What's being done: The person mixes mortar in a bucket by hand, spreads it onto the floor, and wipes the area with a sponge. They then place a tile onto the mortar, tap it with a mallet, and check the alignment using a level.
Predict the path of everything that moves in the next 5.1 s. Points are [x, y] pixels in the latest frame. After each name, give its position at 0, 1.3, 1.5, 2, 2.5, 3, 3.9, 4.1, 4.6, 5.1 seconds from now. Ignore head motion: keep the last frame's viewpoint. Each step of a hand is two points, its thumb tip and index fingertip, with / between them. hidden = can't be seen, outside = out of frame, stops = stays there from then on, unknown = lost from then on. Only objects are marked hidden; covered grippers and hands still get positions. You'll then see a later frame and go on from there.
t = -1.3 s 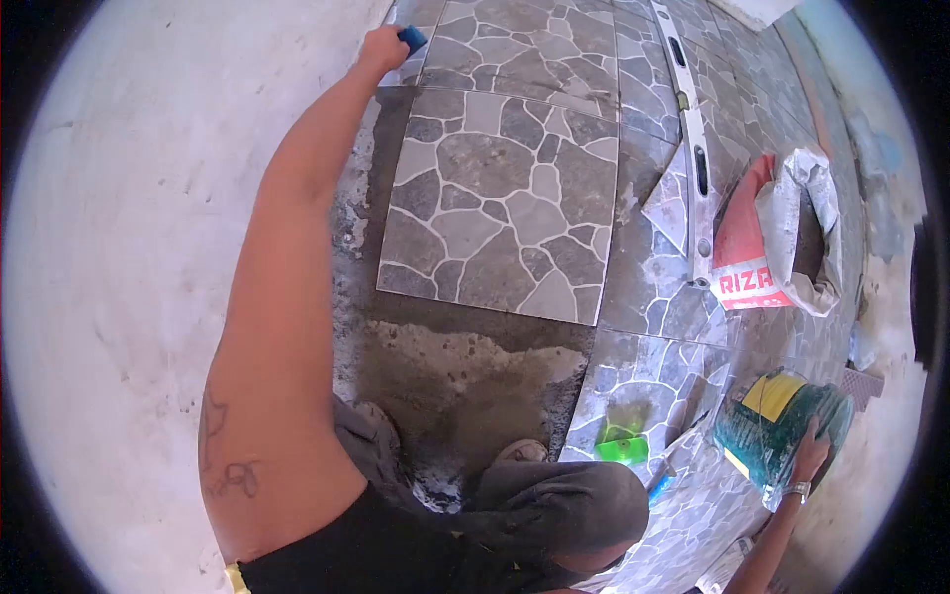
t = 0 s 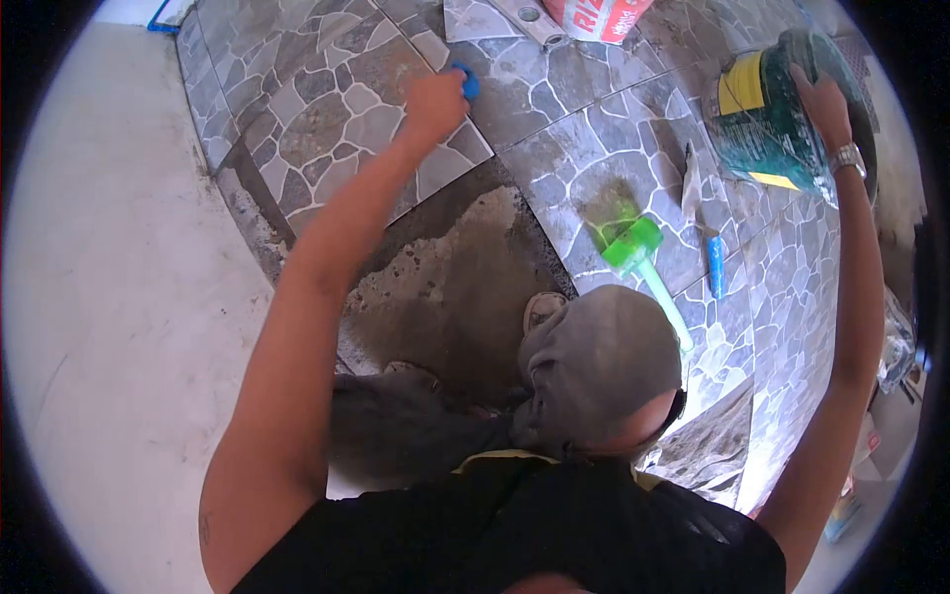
blue plastic scraper: [465, 82] [421, 172] [351, 228] [308, 188] [274, 176] [258, 220] [885, 179] [847, 284] hidden hidden
green bucket with yellow label: [787, 119] [779, 116] [775, 113] [782, 114] [786, 115] [794, 124] [799, 216] [803, 224] stops
left hand: [461, 95]/[463, 80] [411, 164]/[427, 160] [338, 225]/[352, 219] [290, 182]/[300, 165] [282, 187]/[264, 163] [240, 210]/[255, 204] [892, 187]/[880, 152] [794, 259]/[737, 212] [322, 367]/[317, 317] [324, 366]/[320, 321]
right hand: [792, 64]/[812, 78] [784, 58]/[807, 72] [782, 57]/[804, 66] [786, 60]/[806, 78] [786, 72]/[802, 56] [806, 160]/[820, 146] [802, 305]/[831, 286] [796, 332]/[822, 318] [622, 263]/[652, 211] [621, 289]/[649, 237]

